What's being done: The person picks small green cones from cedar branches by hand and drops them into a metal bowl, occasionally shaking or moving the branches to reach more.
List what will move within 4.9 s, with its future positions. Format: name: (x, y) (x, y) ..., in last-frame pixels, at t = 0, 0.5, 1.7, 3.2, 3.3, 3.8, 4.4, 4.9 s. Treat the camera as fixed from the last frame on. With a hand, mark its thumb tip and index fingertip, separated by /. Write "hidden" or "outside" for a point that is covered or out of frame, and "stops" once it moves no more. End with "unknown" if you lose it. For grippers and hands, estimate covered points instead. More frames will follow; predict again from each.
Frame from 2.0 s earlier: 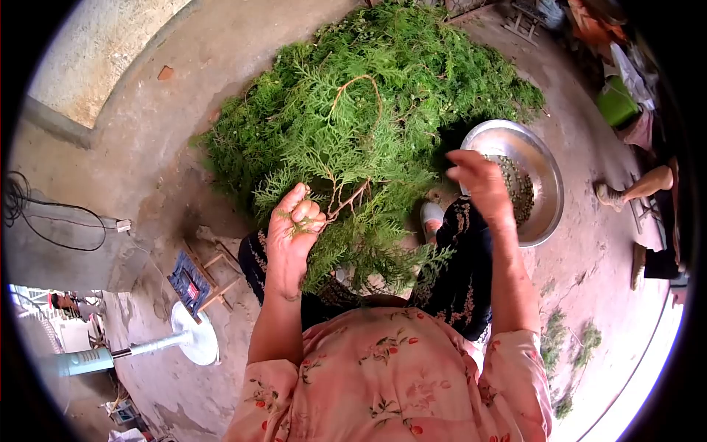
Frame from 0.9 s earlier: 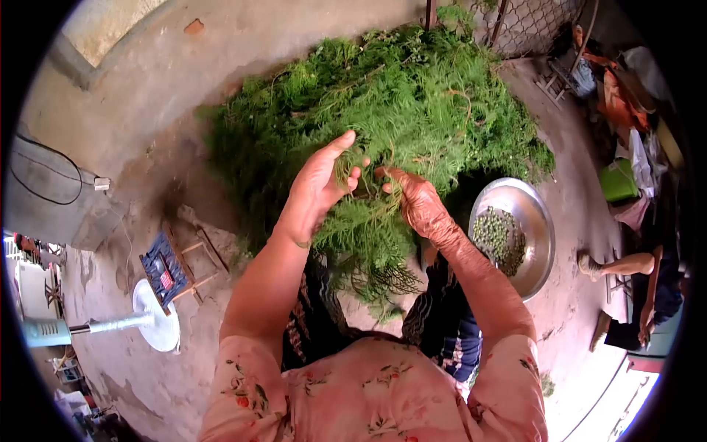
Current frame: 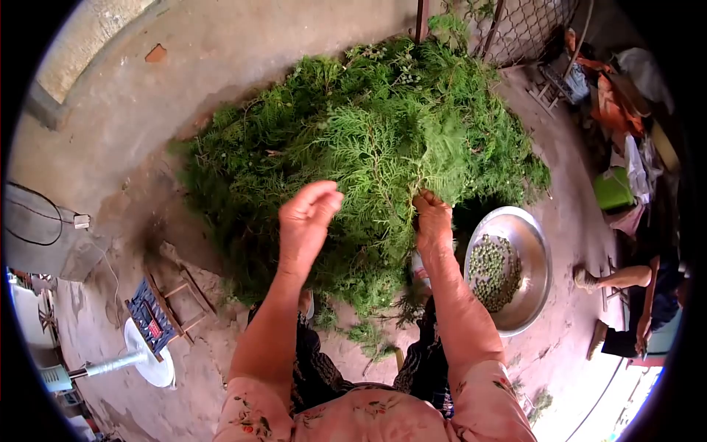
large forked cedar branch: (392, 166) (370, 182) (355, 194) (347, 194) (347, 195) (363, 211) (362, 216) (352, 187)
left hand: (335, 198)/(333, 182) (350, 183)/(347, 185) (367, 195)/(362, 191) (375, 210)/(370, 207) (374, 211)/(369, 208) (340, 179)/(350, 183) (322, 168)/(330, 177) (273, 159)/(292, 149)
right hand: (414, 196)/(414, 196) (392, 209)/(390, 221) (376, 192)/(375, 190) (381, 192)/(380, 195) (385, 192)/(382, 197) (502, 221)/(499, 215) (439, 234)/(437, 228) (388, 230)/(385, 222)

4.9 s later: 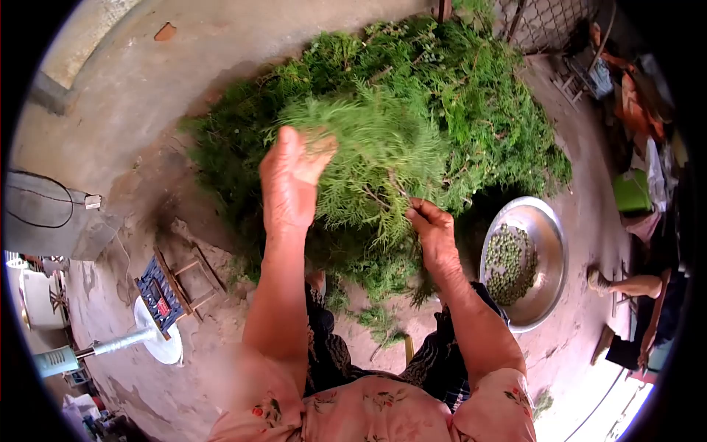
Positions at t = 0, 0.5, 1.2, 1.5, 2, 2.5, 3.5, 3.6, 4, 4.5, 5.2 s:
large forked cedar branch: (370, 166) (347, 169) (393, 156) (421, 137) (448, 166) (453, 166) (452, 147) (444, 148) (459, 136) (426, 149) (445, 144)
left hand: (283, 132)/(305, 123) (326, 154)/(310, 152) (284, 141)/(275, 134) (340, 154)/(329, 150) (375, 186)/(379, 182) (331, 156)/(329, 150) (394, 192)/(396, 195) (392, 193)/(392, 197) (418, 214)/(431, 242) (365, 181)/(357, 177) (327, 166)/(337, 166)
right hand: (406, 214)/(403, 205) (398, 224)/(392, 206) (429, 209)/(424, 213) (449, 196)/(433, 204) (480, 179)/(460, 179) (488, 176)/(470, 172) (494, 178)/(477, 168) (492, 177)/(477, 167) (497, 174)/(479, 162) (482, 176)/(465, 167) (490, 174)/(474, 163)

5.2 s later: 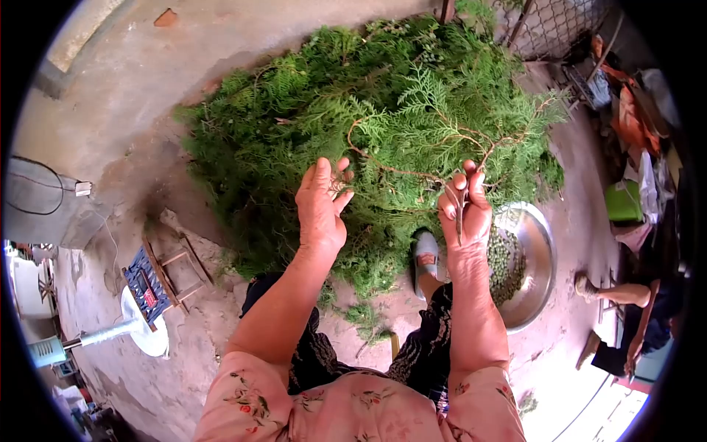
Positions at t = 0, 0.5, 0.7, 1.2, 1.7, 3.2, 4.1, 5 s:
large forked cedar branch: (442, 144) (486, 151) (515, 187) (541, 365) (486, 412) hidden hidden hidden
left hand: (322, 160)/(332, 160) (329, 162)/(338, 166) (337, 165)/(346, 167) (357, 175)/(361, 174) (337, 164)/(341, 163) (364, 178)/(367, 180) (362, 172)/(362, 174) unknown
right hand: (485, 176)/(469, 164) (509, 183)/(497, 174) (528, 204)/(520, 198) (541, 382)/(540, 383) (529, 380)/(527, 382) (380, 203)/(377, 209) (482, 234)/(477, 205) unknown

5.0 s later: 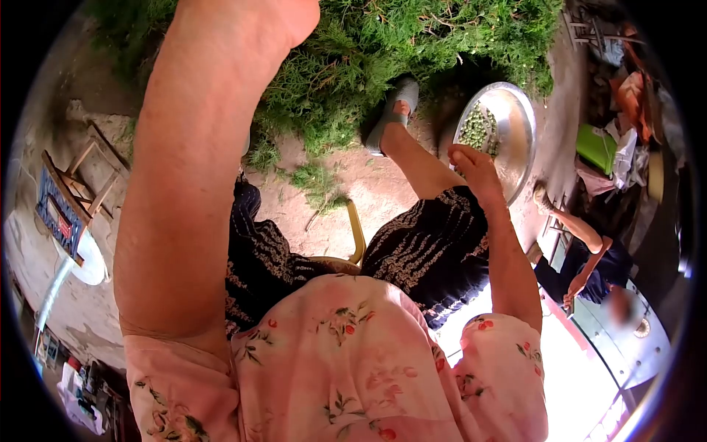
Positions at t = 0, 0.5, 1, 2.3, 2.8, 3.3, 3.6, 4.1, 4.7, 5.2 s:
leafy cedar sprig: hidden outside outside (425, 25) hidden hidden hidden hidden hidden hidden
small cedar sprig: (317, 186) (317, 186) (317, 186) (317, 186) (317, 186) (317, 186) (317, 186) (305, 175) (375, 41) outside

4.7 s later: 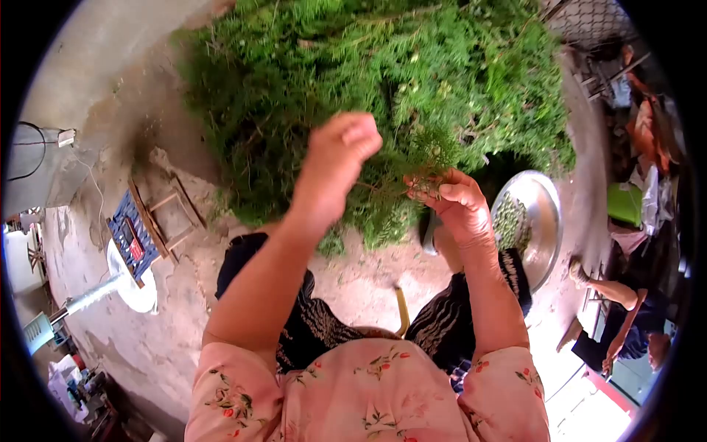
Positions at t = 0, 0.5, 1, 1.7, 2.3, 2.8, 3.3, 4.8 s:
small cedar sprig: (414, 171) (400, 123) (434, 146) (385, 134) (532, 152) hidden hidden hidden
left hand: (380, 130)/(373, 121) (413, 148)/(413, 149) (431, 169)/(435, 166) (338, 92)/(349, 95) (334, 81)/(345, 84) (243, 75)/(256, 74) (248, 74)/(259, 72) (406, 110)/(395, 98)
right hand: (444, 189)/(428, 178) (453, 151)/(451, 146) (445, 154)/(435, 164) (524, 193)/(528, 178) (533, 190)/(537, 181) (520, 257)/(522, 259) (389, 189)/(383, 181) (429, 146)/(419, 146)

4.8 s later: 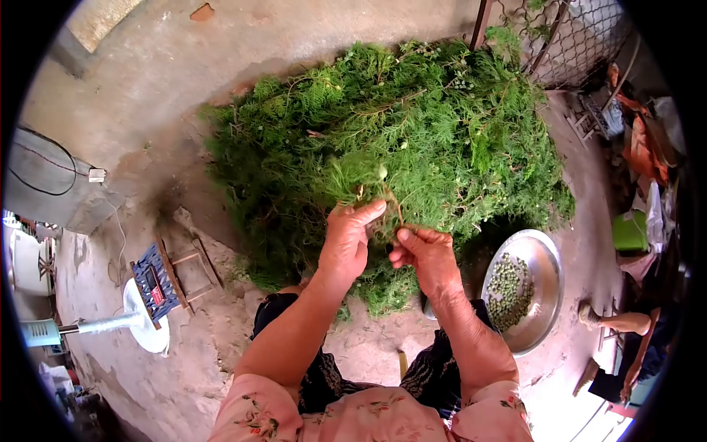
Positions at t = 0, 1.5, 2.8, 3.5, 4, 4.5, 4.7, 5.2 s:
cedar sprig with cones: (367, 188) (402, 209) (415, 211) (422, 215) (422, 224) (377, 194) (380, 199) (384, 220)
left hand: (383, 204)/(377, 193) (413, 234)/(410, 215) (418, 238)/(421, 216) (415, 229)/(417, 219) (422, 229)/(425, 222) (372, 193)/(391, 188) (378, 196)/(394, 192) (375, 201)/(382, 197)
right hand: (404, 230)/(398, 230) (442, 208)/(438, 202) (424, 214)/(422, 217) (425, 219)/(421, 218) (444, 220)/(435, 221) (526, 271)/(527, 274) (498, 242)/(497, 240) (431, 238)/(426, 233)

